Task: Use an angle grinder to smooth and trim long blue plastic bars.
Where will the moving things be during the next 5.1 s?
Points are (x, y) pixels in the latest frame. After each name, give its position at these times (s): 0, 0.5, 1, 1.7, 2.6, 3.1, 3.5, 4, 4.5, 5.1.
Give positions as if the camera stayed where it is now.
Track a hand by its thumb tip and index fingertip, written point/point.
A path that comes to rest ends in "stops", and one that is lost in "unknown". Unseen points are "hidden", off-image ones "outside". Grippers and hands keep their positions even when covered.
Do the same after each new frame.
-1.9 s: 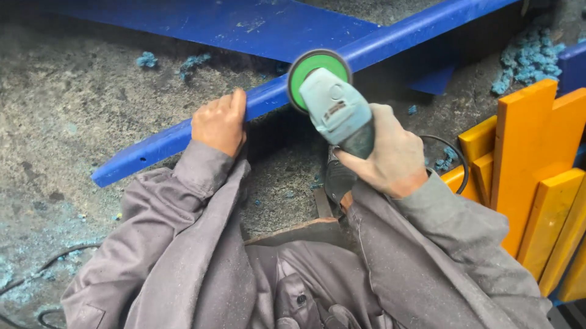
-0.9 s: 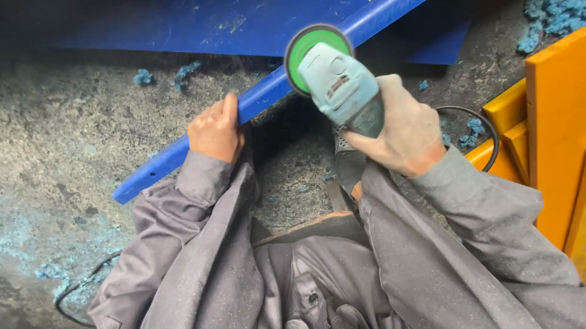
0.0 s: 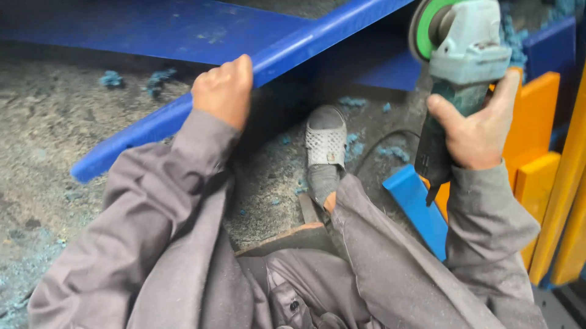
angle grinder with green disc: (461, 78) (418, 78) (285, 100) (381, 72) (297, 110) (268, 127) (187, 167) (126, 192) (117, 194) (166, 173)
long blue plastic bar: (298, 48) (308, 44) (307, 37) (290, 56) (297, 55) (318, 41) (278, 63) (288, 57) (282, 64) (284, 65)
left hand: (238, 80)/(240, 75) (120, 171)/(105, 156) (128, 179)/(116, 162) (141, 173)/(125, 158) (142, 179)/(127, 164) (153, 160)/(131, 154) (151, 156)/(126, 153) (155, 150)/(138, 148) (152, 153)/(132, 146) (152, 155)/(132, 152)
right hand: (433, 101)/(481, 74) (397, 109)/(439, 78) (289, 141)/(315, 103) (368, 103)/(408, 66) (300, 145)/(317, 102) (271, 157)/(284, 119) (209, 196)/(198, 157) (159, 221)/(128, 185) (150, 223)/(122, 188) (187, 205)/(174, 163)

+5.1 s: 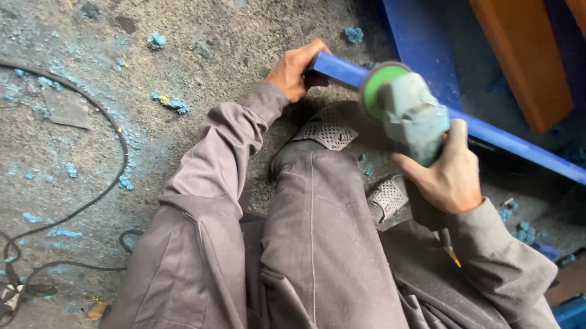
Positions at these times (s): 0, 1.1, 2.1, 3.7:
angle grinder with green disc: (414, 126) (539, 168) (491, 228) (500, 139)
long blue plastic bar: (476, 130) (485, 117) (441, 130) (509, 205)
left hand: (328, 77)/(329, 61) (327, 71)/(331, 49) (326, 75)/(362, 49) (451, 190)/(448, 156)
right hand: (394, 158)/(438, 130) (508, 178)/(544, 186) (482, 232)/(488, 229) (473, 205)/(486, 187)

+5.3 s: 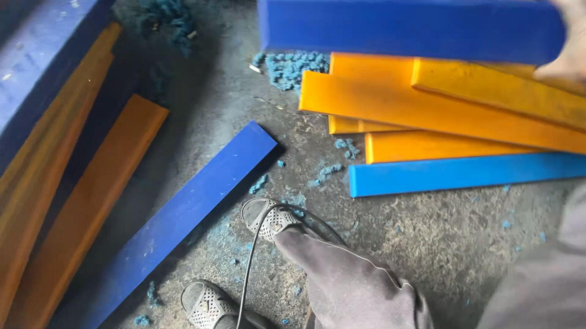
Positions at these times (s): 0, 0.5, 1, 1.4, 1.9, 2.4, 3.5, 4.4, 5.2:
angle grinder with green disc: hidden hidden (136, 253) (196, 245) (182, 241) (211, 194) (231, 196) (228, 173) (316, 151)
long blue plastic bar: (169, 228) (169, 228) (169, 228) (169, 228) (169, 228) (169, 228) (169, 228) (201, 211) (191, 211)

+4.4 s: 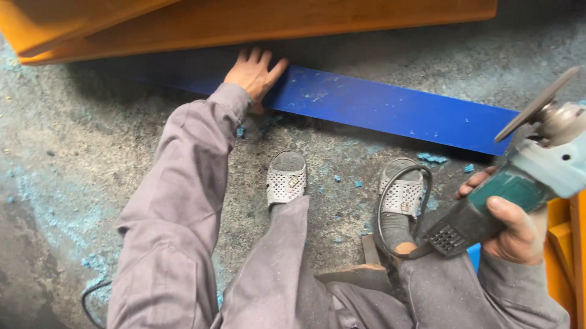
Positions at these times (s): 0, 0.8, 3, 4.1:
angle grinder with green disc: (517, 178) (501, 226) (532, 207) (506, 200)
long blue plastic bar: (325, 96) (328, 89) (313, 45) (318, 46)
right hand: (497, 203)/(492, 182) (523, 212)/(517, 202) (518, 217)/(510, 203) (470, 223)/(476, 212)

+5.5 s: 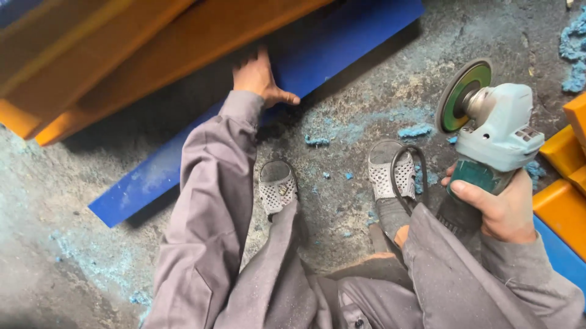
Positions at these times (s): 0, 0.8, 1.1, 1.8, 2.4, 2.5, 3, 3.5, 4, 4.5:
angle grinder with green disc: (485, 146) (468, 164) (423, 166) (417, 165) (420, 165) (433, 160) (425, 164) (480, 160) (461, 156) (327, 147)
long blue plastic bar: (275, 91) (264, 176) (250, 178) (249, 186) (255, 181) (259, 180) (261, 179) (273, 161) (255, 148) (252, 144)
left hand: (295, 102)/(261, 45) (243, 195)/(231, 188) (239, 195)/(225, 187) (239, 200)/(225, 192) (241, 201)/(226, 192) (241, 203)/(225, 194) (240, 203)/(224, 194) (255, 183)/(241, 174) (292, 148)/(292, 123) (264, 149)/(254, 139)
right hand: (456, 182)/(464, 153) (460, 197)/(454, 169) (427, 206)/(424, 157) (423, 200)/(419, 161) (430, 204)/(419, 167) (432, 192)/(427, 162) (432, 200)/(420, 164) (467, 188)/(454, 161) (438, 198)/(460, 153) (340, 183)/(360, 144)

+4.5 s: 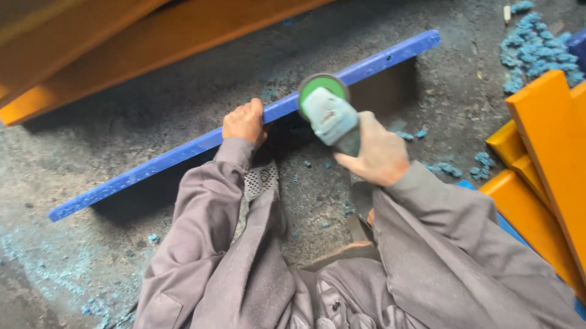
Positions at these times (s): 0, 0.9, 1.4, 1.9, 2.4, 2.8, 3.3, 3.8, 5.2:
angle grinder with green disc: (333, 121) (340, 105) (493, 59) (405, 82) (479, 79) (448, 60) (500, 123) (450, 125) (574, 8)
long blue plastic bar: (252, 121) (249, 123) (240, 127) (251, 116) (251, 119) (254, 117) (265, 116) (322, 88) (341, 77)
left hand: (264, 127)/(256, 113) (265, 125)/(256, 112) (267, 124)/(257, 113) (269, 121)/(255, 112) (268, 122)/(255, 114) (271, 121)/(256, 114) (238, 136)/(231, 121) (292, 105)/(295, 95) (263, 134)/(257, 119)
right hand: (340, 155)/(363, 120) (347, 139)/(372, 104) (462, 88)/(510, 67) (398, 119)/(432, 85) (451, 105)/(500, 81) (434, 101)/(477, 68) (475, 142)/(503, 115) (428, 151)/(455, 120) (546, 32)/outside

